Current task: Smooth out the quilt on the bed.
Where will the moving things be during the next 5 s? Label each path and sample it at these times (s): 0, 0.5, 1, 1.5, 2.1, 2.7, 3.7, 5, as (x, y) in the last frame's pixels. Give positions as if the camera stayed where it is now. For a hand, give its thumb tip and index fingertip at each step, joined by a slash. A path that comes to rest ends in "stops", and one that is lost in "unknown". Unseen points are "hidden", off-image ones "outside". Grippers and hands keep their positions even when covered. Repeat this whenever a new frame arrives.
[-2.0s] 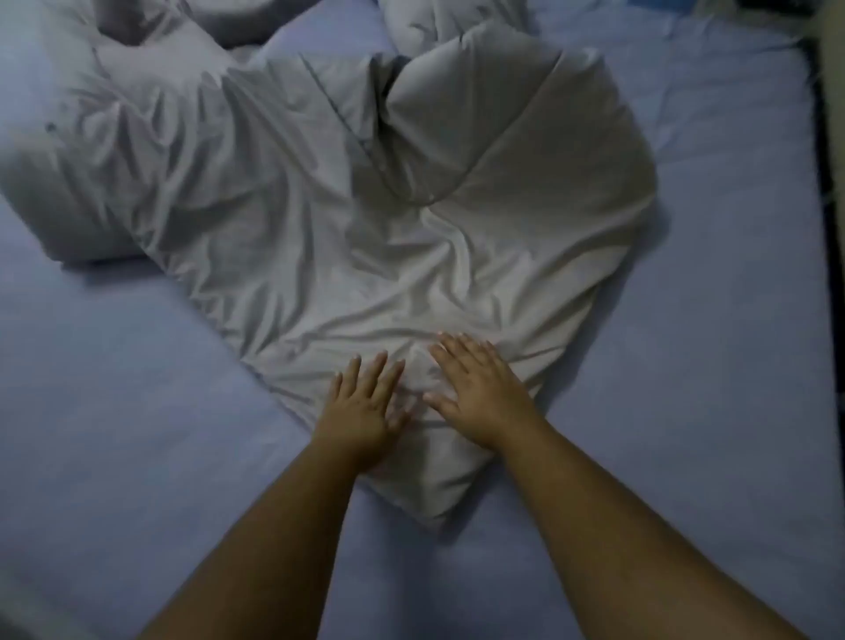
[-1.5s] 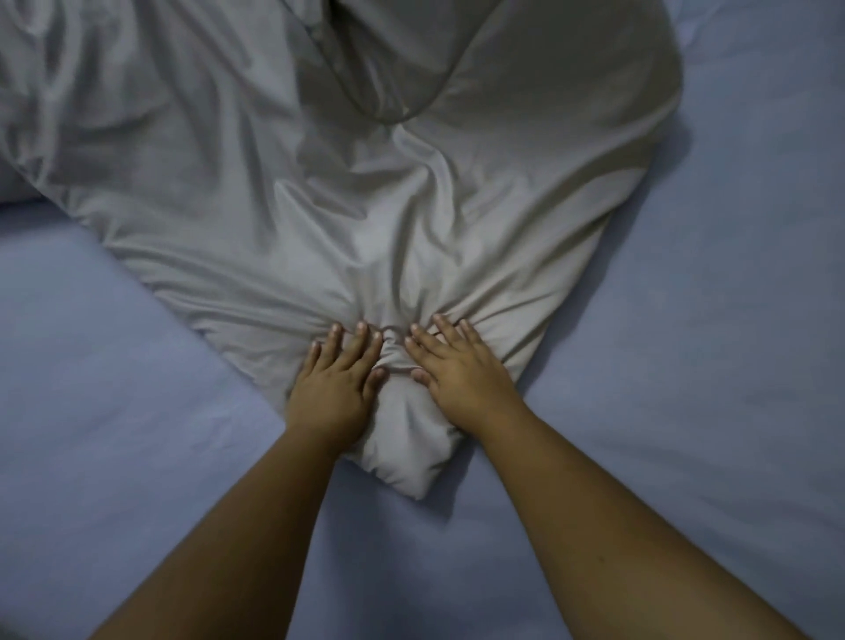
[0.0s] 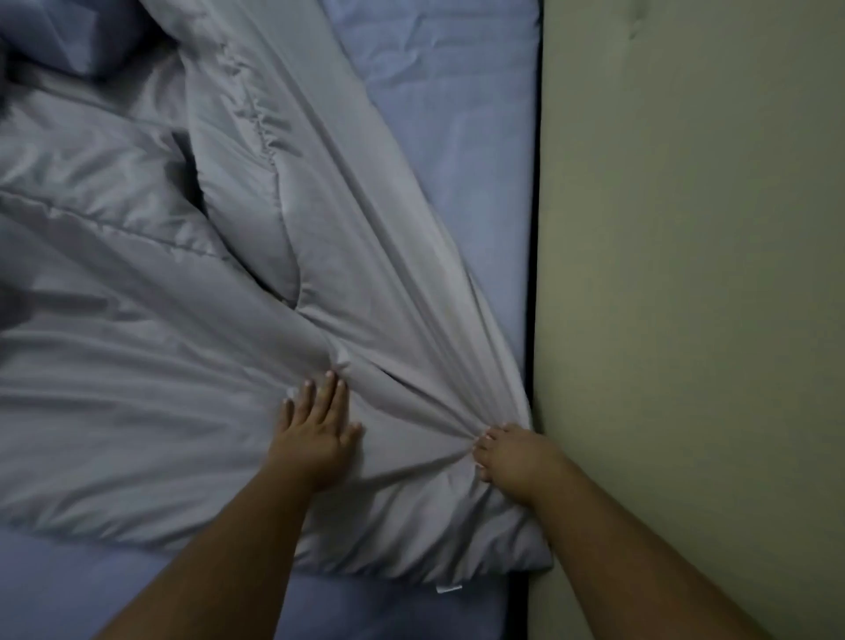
grey quilt: (251, 303) (273, 291) (325, 273) (355, 280) (379, 299) (351, 275) (226, 201) (226, 201)
left hand: (357, 416)/(339, 375) (362, 347)/(349, 306) (370, 346)/(359, 311) (384, 343)/(376, 306) (398, 361)/(396, 323) (408, 352)/(406, 312) outside outside
right hand: (477, 464)/(475, 446) (469, 289)/(493, 271) (515, 283)/(531, 280) (492, 328)/(506, 310) (495, 414)/(508, 397) (488, 367)/(506, 349) outside outside

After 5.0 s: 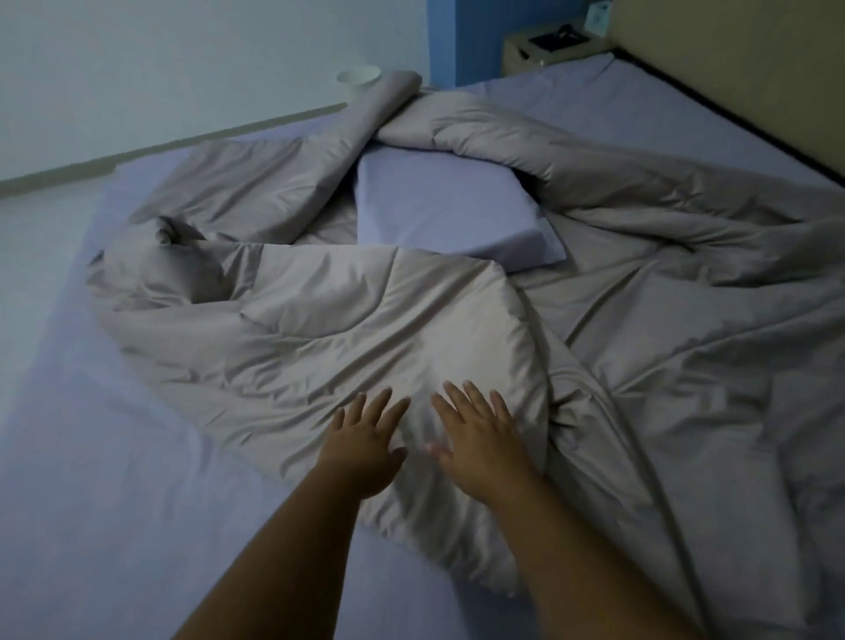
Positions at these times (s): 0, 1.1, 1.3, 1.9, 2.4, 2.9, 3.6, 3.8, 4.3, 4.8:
grey quilt: (515, 323) (449, 373) (442, 382) (267, 451) (144, 512) outside outside outside outside outside
left hand: (411, 440)/(404, 389) (374, 466)/(381, 427) (370, 458)/(381, 436) (190, 616)/(228, 592) outside outside outside outside outside outside
right hand: (428, 437)/(435, 385) (408, 471)/(415, 441) (403, 476)/(410, 452) outside/(257, 613) outside outside outside outside outside outside

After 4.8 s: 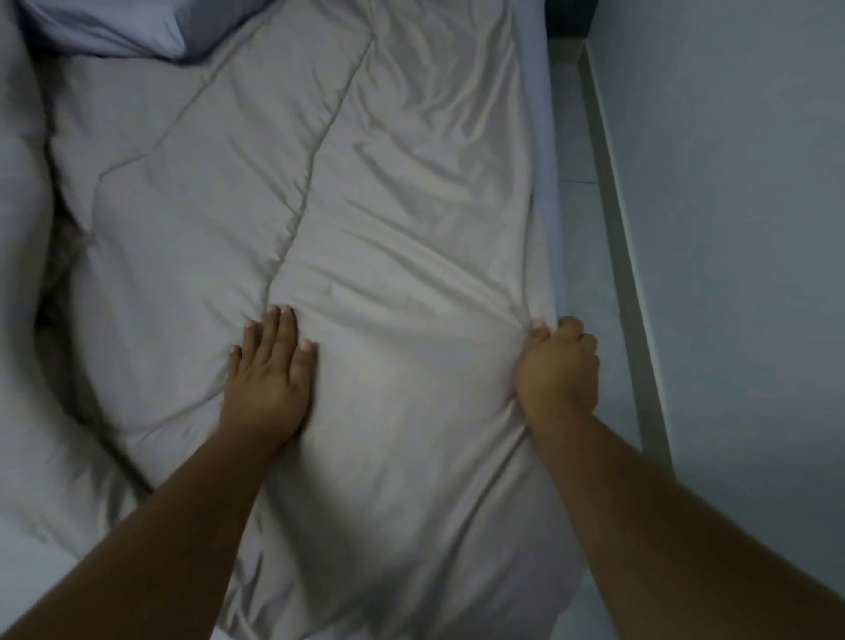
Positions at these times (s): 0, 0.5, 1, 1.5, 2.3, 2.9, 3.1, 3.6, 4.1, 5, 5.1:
grey quilt: (304, 264) (332, 266) (336, 256) (337, 226) (329, 237) (310, 218) (310, 218) (310, 218) (310, 218) outside outside
left hand: (303, 342)/(283, 309) (324, 354)/(309, 318) (331, 358)/(315, 318) (331, 360)/(309, 320) (332, 359)/(310, 319) (328, 348)/(314, 312) (244, 275)/(243, 239) outside outside outside outside
right hand: (543, 321)/(565, 323) (593, 345)/(604, 371) (604, 336)/(605, 357) (606, 306)/(602, 329) (550, 322)/(573, 306) (518, 306)/(552, 293) (371, 238)/(407, 221) outside/(59, 91) outside outside outside

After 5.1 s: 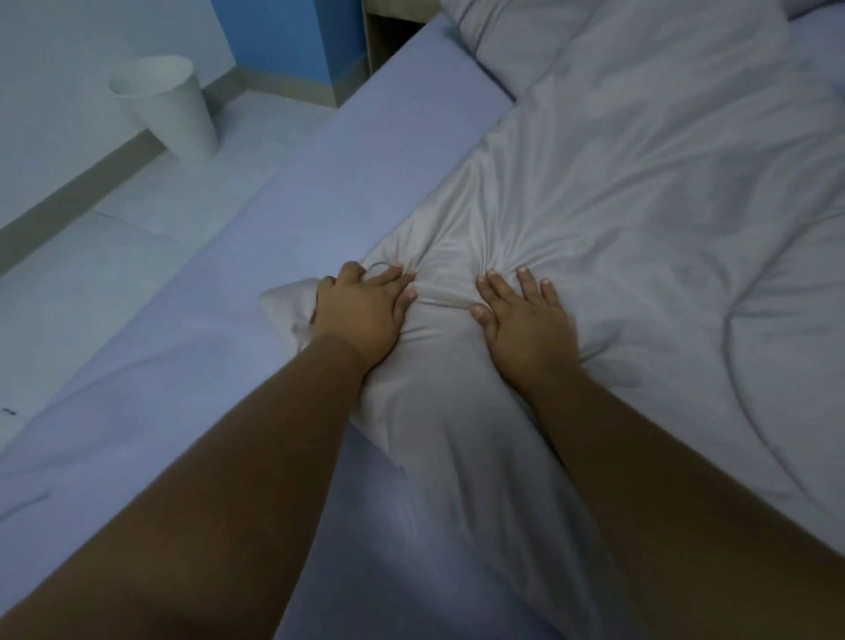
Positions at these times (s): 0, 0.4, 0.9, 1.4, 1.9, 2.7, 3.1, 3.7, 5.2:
grey quilt: (647, 257) (634, 329) (327, 593) (90, 639) (210, 506) (318, 333) (347, 267) (365, 245) (561, 44)
left hand: (410, 288)/(407, 271) (322, 345)/(299, 351) outside outside outside/(8, 438) (67, 299)/(105, 343) (160, 239)/(194, 287) (268, 161)/(281, 192) (443, 14)/outside
right hand: (477, 304)/(479, 275) (402, 369)/(406, 331) (54, 619)/(106, 533) outside outside (88, 435)/(179, 381) (210, 290)/(275, 264) (272, 233)/(326, 222) (476, 51)/(521, 45)

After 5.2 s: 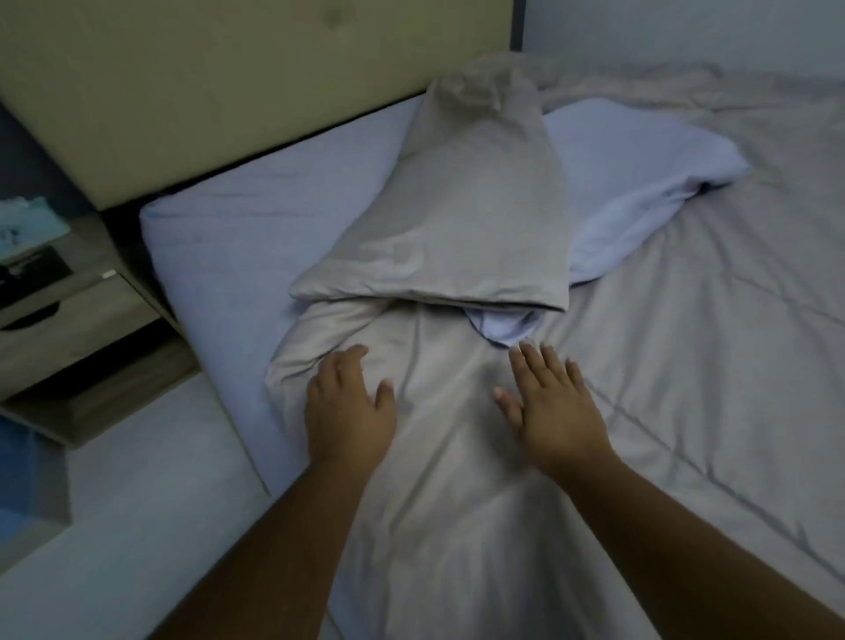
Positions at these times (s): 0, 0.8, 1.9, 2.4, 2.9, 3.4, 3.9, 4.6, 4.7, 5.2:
grey quilt: (634, 330) (493, 197) (330, 97) (208, 101) (270, 168) (312, 179) (301, 145) (321, 137) (324, 143) (306, 165)
left hand: (385, 381)/(360, 349) (420, 202)/(419, 179) (252, 119)/(260, 119) (136, 107)/(155, 99) (191, 179)/(199, 189) (234, 179)/(232, 185) (227, 154)/(228, 149) (254, 127)/(259, 121) (257, 136)/(262, 124) (254, 145)/(261, 132)
right hand: (497, 385)/(515, 340) (433, 210)/(455, 187) (253, 142)/(270, 145) (139, 123)/(158, 129) (168, 213)/(192, 216) (258, 193)/(284, 188) (252, 187)/(280, 195) (258, 181)/(278, 202) (254, 181)/(278, 201) (248, 186)/(274, 185)

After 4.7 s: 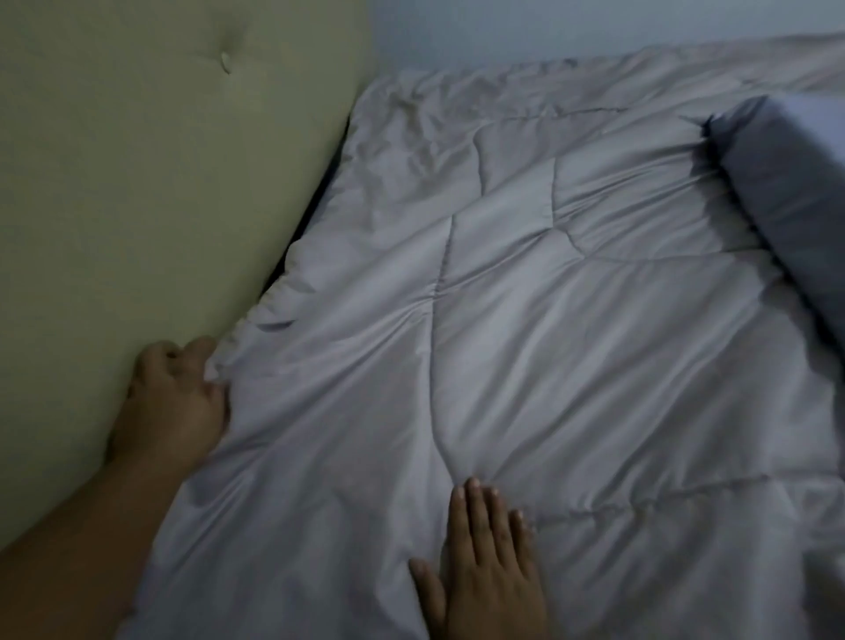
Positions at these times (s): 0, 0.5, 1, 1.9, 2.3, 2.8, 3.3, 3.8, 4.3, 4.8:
grey quilt: (528, 330) (566, 411) (566, 411) outside outside outside outside outside outside outside
left hand: (213, 383)/(203, 347) (278, 425)/(260, 379) (410, 528)/(386, 471) outside outside outside outside outside outside outside
right hand: (426, 538)/(461, 518) (426, 567)/(450, 497) (536, 539)/(566, 475) outside outside outside outside outside unknown

